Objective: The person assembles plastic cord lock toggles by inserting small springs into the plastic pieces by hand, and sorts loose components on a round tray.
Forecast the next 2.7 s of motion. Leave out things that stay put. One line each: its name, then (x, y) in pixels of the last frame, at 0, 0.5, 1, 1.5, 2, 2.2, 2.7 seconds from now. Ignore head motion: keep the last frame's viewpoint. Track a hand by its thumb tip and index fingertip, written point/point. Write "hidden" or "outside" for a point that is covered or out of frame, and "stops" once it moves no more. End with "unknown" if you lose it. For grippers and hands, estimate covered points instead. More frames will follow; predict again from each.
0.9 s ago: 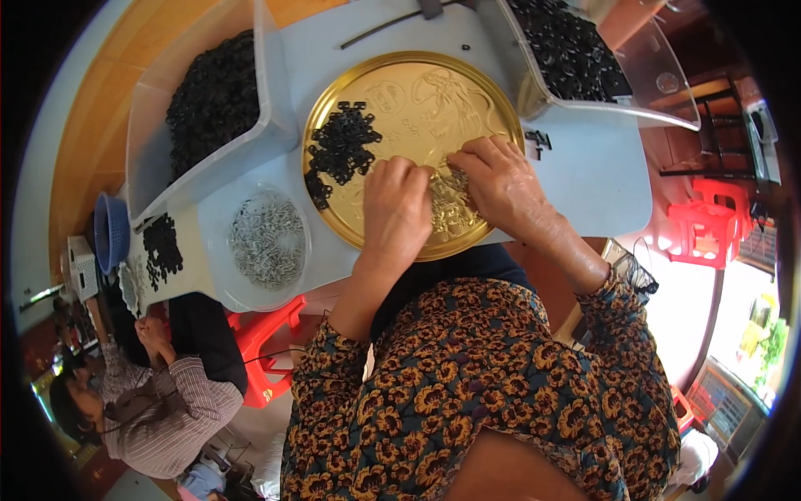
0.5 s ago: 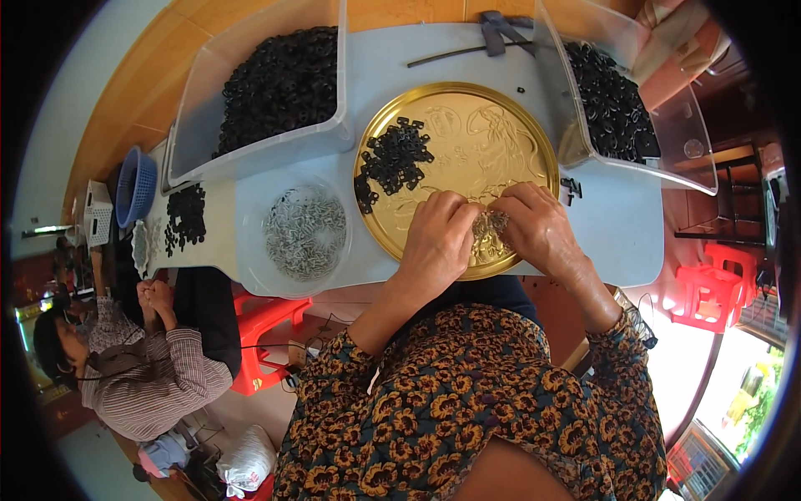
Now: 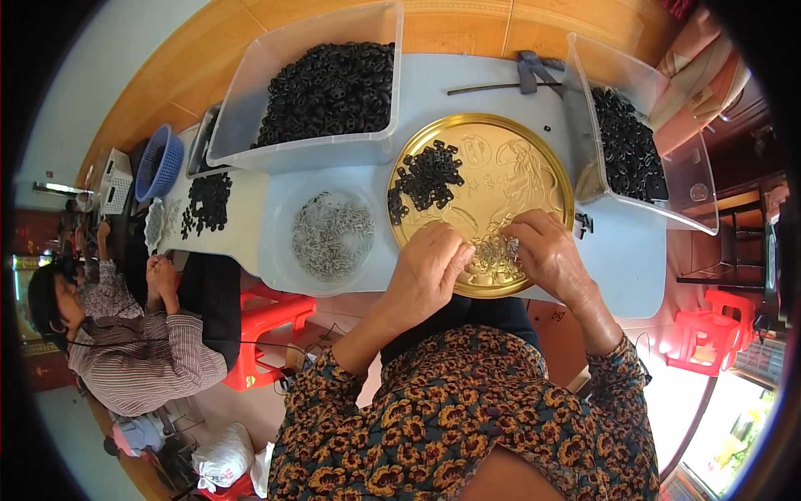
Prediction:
pile of black plastic toggle pieces: (427, 177) (427, 177) (431, 181) (430, 179) (426, 179) (424, 181) (414, 196)
handful of small metal springs: (481, 254) (326, 217) hidden hidden hidden hidden hidden
left hand: (467, 250)/(459, 251) (352, 191)/(349, 204) (356, 175)/(341, 132) (417, 246)/(412, 223) (435, 260)/(407, 230) stops
right hand: (523, 244)/(511, 230) (502, 209)/(493, 194) (439, 146)/(438, 141) (437, 144)/(435, 140) (427, 138)/(430, 141) (423, 144)/(424, 147) (426, 160)/(414, 164)

